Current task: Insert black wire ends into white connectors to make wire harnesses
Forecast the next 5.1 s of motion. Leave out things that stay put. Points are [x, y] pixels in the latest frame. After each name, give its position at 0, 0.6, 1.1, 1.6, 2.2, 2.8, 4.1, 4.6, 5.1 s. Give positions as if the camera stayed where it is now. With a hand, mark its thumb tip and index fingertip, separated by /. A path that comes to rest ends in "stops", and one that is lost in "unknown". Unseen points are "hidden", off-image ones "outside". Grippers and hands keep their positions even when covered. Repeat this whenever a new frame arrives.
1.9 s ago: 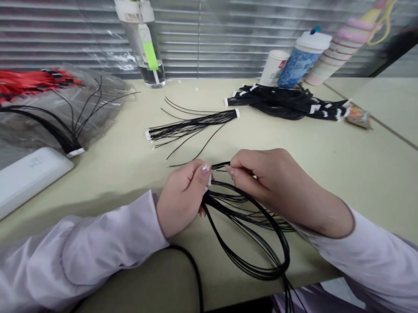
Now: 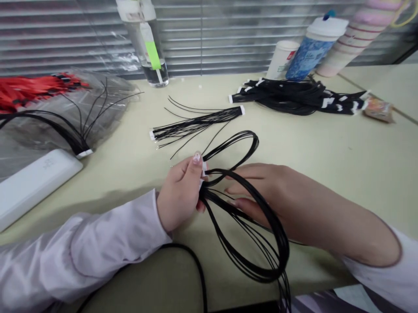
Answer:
looped black wire harness with white connectors: [231, 206] [232, 209] [232, 212] [237, 206] [237, 212] [237, 215] [234, 208] [235, 205] [239, 207]
left hand: [203, 154]/[207, 171] [205, 158]/[208, 177] [208, 160]/[209, 180] [207, 159]/[210, 181] [211, 162]/[210, 185] [219, 164]/[213, 191] [211, 157]/[208, 179] [211, 155]/[209, 179] [210, 160]/[211, 179]
right hand: [241, 197]/[245, 210] [229, 197]/[243, 215] [236, 194]/[245, 205] unknown

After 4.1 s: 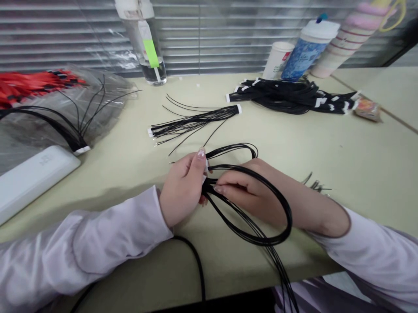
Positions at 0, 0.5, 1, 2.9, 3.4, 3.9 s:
looped black wire harness with white connectors: [231, 201] [231, 198] [235, 199] [229, 200] [228, 204] [230, 209]
left hand: [209, 153]/[206, 174] [209, 150]/[206, 174] [208, 155]/[209, 174] [201, 148]/[206, 171] [203, 154]/[205, 174] [205, 157]/[207, 179]
right hand: [226, 186]/[228, 201] [258, 169]/[263, 183] [289, 129]/[273, 116] [247, 169]/[273, 176] [218, 193]/[226, 210] [220, 195]/[234, 210]

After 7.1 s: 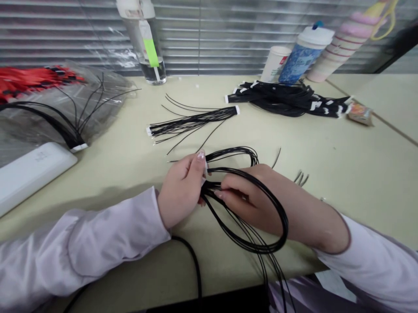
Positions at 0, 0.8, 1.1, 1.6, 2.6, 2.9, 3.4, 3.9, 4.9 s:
looped black wire harness with white connectors: [229, 202] [230, 200] [233, 196] [234, 196] [233, 206] [231, 203] [228, 188] [227, 186] [231, 196]
left hand: [206, 152]/[205, 176] [209, 152]/[206, 176] [208, 153]/[206, 175] [208, 155]/[207, 177] [213, 161]/[207, 183] [207, 155]/[206, 177] [197, 146]/[200, 168] [198, 144]/[202, 166] [206, 154]/[205, 174]
right hand: [224, 192]/[234, 201] [233, 190]/[241, 200] [316, 112]/[303, 101] [235, 162]/[238, 173] [220, 170]/[226, 182] [234, 168]/[235, 128] [257, 169]/[294, 181] [265, 196]/[290, 214] unknown

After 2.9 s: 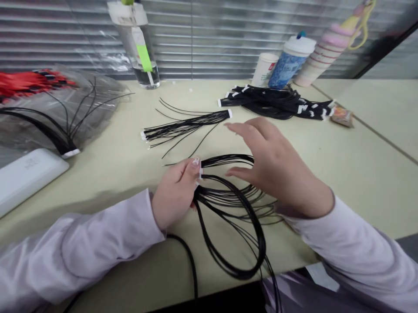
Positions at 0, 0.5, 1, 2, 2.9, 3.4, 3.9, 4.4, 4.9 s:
looped black wire harness with white connectors: [225, 203] [222, 189] [221, 186] [225, 196] [226, 204] [224, 184] [224, 192] [225, 194] [227, 194]
left hand: [201, 158]/[200, 179] [191, 149]/[194, 170] [192, 147]/[197, 168] [200, 157]/[200, 176] [209, 163]/[201, 187] [190, 151]/[194, 167] [199, 155]/[197, 174] [201, 154]/[198, 175] [201, 156]/[201, 177]
right hand: [228, 170]/[227, 131] [248, 170]/[282, 180] [255, 195]/[279, 211] unknown

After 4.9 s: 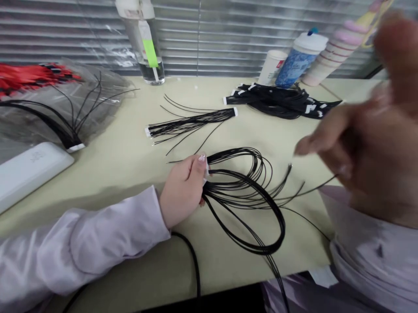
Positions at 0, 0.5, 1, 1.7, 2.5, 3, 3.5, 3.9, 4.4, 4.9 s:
looped black wire harness with white connectors: [233, 194] [233, 200] [233, 204] [233, 203] [226, 184] [229, 183] [226, 189] [227, 190] [230, 189] [229, 197]
left hand: [206, 154]/[206, 176] [209, 157]/[206, 180] [213, 161]/[207, 183] [215, 164]/[208, 186] [195, 146]/[197, 167] [197, 147]/[199, 166] [199, 148]/[201, 173] [204, 148]/[202, 173] [206, 152]/[204, 173] [205, 154]/[203, 176]

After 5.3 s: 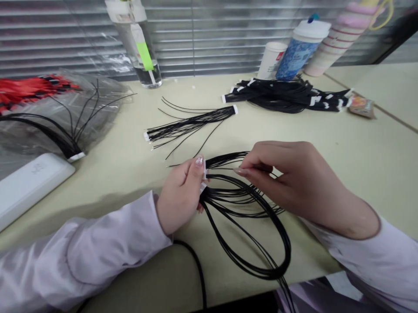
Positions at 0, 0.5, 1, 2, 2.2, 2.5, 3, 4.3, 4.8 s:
looped black wire harness with white connectors: [233, 202] [233, 202] [235, 207] [234, 207] [234, 207] [234, 207] [231, 184] [237, 196] [237, 201]
left hand: [205, 157]/[205, 181] [208, 160]/[206, 185] [213, 162]/[207, 188] [213, 159]/[207, 187] [214, 160]/[207, 186] [218, 165]/[208, 188] [199, 150]/[201, 170] [207, 156]/[207, 180] [210, 162]/[206, 186]
right hand: [248, 173]/[247, 180] [244, 170]/[241, 179] [232, 175]/[232, 183] [237, 176]/[233, 179] [237, 175]/[234, 180] [225, 182]/[227, 182] [242, 191]/[256, 200] [294, 127]/[298, 76] [231, 170]/[236, 180]

